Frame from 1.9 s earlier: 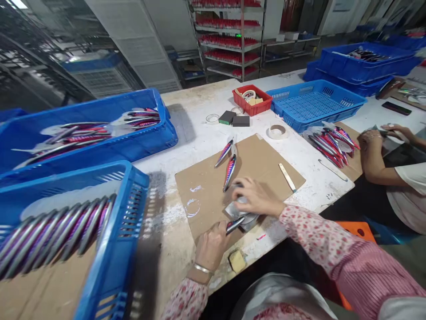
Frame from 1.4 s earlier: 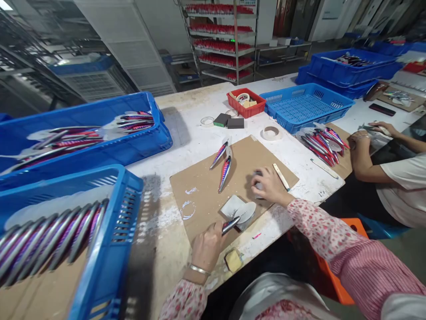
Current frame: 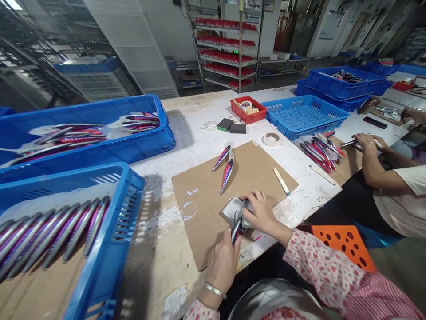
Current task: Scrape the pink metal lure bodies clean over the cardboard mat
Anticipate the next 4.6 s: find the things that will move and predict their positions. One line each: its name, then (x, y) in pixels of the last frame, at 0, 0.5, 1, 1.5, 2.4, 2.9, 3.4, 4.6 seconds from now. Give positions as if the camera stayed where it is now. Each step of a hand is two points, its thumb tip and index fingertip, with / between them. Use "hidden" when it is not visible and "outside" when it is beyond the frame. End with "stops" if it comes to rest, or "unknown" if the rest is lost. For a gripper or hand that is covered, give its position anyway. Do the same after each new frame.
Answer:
gray sanding sponge: (248, 211) (253, 189) (250, 200) (260, 185) (246, 206) (252, 188) (251, 186) (244, 200)
left hand: (236, 237)/(233, 234) (236, 236)/(233, 235) (236, 235)/(233, 234) (236, 237)/(233, 235) (236, 235)/(233, 233) (234, 235)/(232, 232) (231, 235)/(228, 219) (242, 235)/(239, 222)
right hand: (246, 200)/(243, 191) (249, 195)/(247, 188) (249, 198)/(246, 191) (253, 187)/(253, 180) (244, 198)/(243, 193) (248, 193)/(247, 188) (248, 187)/(247, 180) (244, 195)/(243, 188)

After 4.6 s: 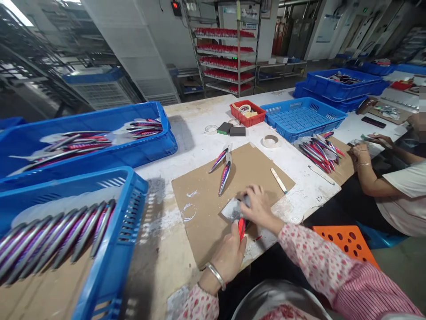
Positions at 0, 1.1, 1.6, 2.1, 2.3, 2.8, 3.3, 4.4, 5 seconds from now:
pink metal lure body: (241, 229) (239, 230) (239, 228) (240, 226) (239, 228) (235, 223) (232, 218) stops
gray sanding sponge: (244, 201) (242, 210) (247, 199) (252, 186) (248, 206) (255, 182) (264, 184) (231, 198) (234, 200)
right hand: (244, 196)/(243, 189) (244, 211)/(238, 206) (243, 213)/(239, 206) (248, 190)/(247, 184) (246, 201)/(244, 194) (252, 186)/(251, 181) (260, 184)/(259, 177) (233, 200)/(229, 194) (236, 200)/(232, 194)

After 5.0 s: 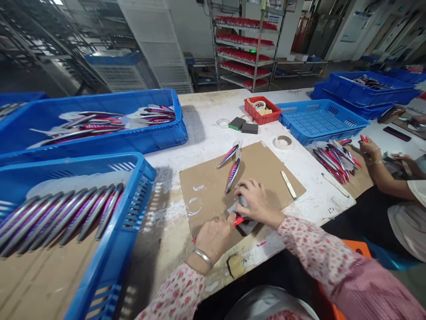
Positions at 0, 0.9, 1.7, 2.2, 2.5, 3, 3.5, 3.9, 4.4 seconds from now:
gray sanding sponge: (242, 201) (261, 199) (258, 195) (282, 188) (235, 195) (244, 195) (251, 195) (253, 198) (280, 191)
left hand: (223, 225)/(232, 218) (226, 224)/(233, 216) (224, 226)/(233, 215) (222, 226)/(233, 216) (223, 225)/(231, 216) (224, 226)/(232, 218) (223, 227)/(232, 217) (224, 228)/(233, 216) (232, 227)/(234, 215)
right hand: (244, 202)/(240, 194) (251, 206)/(246, 199) (249, 198)/(247, 192) (279, 185)/(278, 179) (237, 199)/(235, 192) (242, 197)/(239, 191) (244, 197)/(244, 190) (249, 200)/(248, 192) (278, 189)/(278, 183)

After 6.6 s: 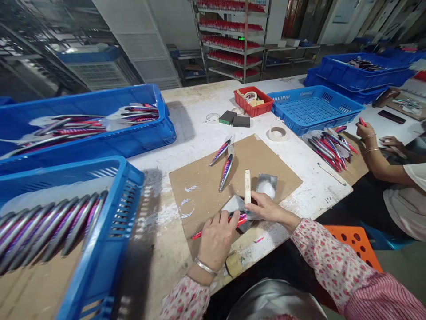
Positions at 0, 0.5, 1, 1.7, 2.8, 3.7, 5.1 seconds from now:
gray sanding sponge: (266, 187) (266, 187) (266, 187) (266, 187) (266, 187) (266, 187) (259, 192)
cream-handled scraper knife: (248, 188) (246, 188) (247, 188) (249, 187) (246, 189) (289, 174) (290, 180)

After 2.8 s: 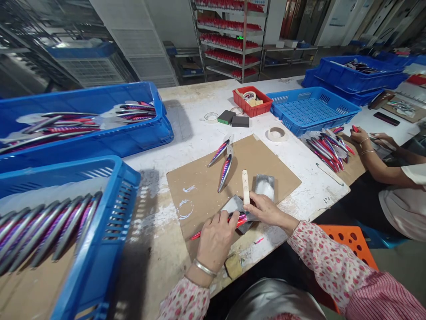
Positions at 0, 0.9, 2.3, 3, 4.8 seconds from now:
pink metal lure body: (233, 220) (237, 220) (236, 223) (236, 226) outside
gray sanding sponge: (264, 188) (264, 188) (258, 193) (257, 192) hidden
cream-handled scraper knife: (246, 189) (288, 175) (288, 180) stops
left hand: (227, 224)/(235, 213) (226, 222)/(235, 213) (228, 224)/(235, 214) (230, 223)/(235, 215) outside
right hand: (243, 205)/(242, 204) (288, 183)/(288, 181) (245, 199)/(243, 195) (246, 198)/(244, 195) unknown

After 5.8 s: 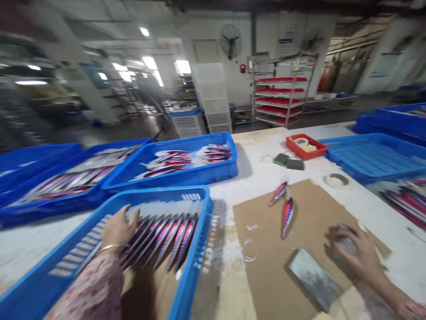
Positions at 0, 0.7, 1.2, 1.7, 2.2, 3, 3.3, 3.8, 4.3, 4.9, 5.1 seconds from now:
pink metal lure body: (116, 247) (169, 246) (169, 246) (169, 246) (169, 246) (169, 246) (169, 246) (169, 246) (169, 246) hidden hidden
pink metal lure body: (278, 193) (284, 222) (290, 259) (316, 301) (318, 299) (319, 293) (317, 297) (321, 299) (321, 300) (304, 283) (303, 282)
gray sanding sponge: (346, 241) (339, 236) (339, 237) (330, 248) (326, 262) (328, 255) (339, 244) (347, 249) stops
cream-handled scraper knife: (370, 242) (370, 242) (370, 242) (370, 242) (370, 242) (370, 242) (370, 242) (370, 242) (370, 242) (365, 229) (357, 229)
right hand: (336, 245)/(337, 239) (331, 239)/(330, 233) (331, 237)/(330, 230) (323, 247)/(321, 238) (322, 258)/(319, 249) (324, 257)/(320, 248) (331, 242)/(330, 237) (329, 292)/(329, 289) (328, 290)/(330, 293) (368, 238)/(369, 235) (367, 242)/(368, 238)

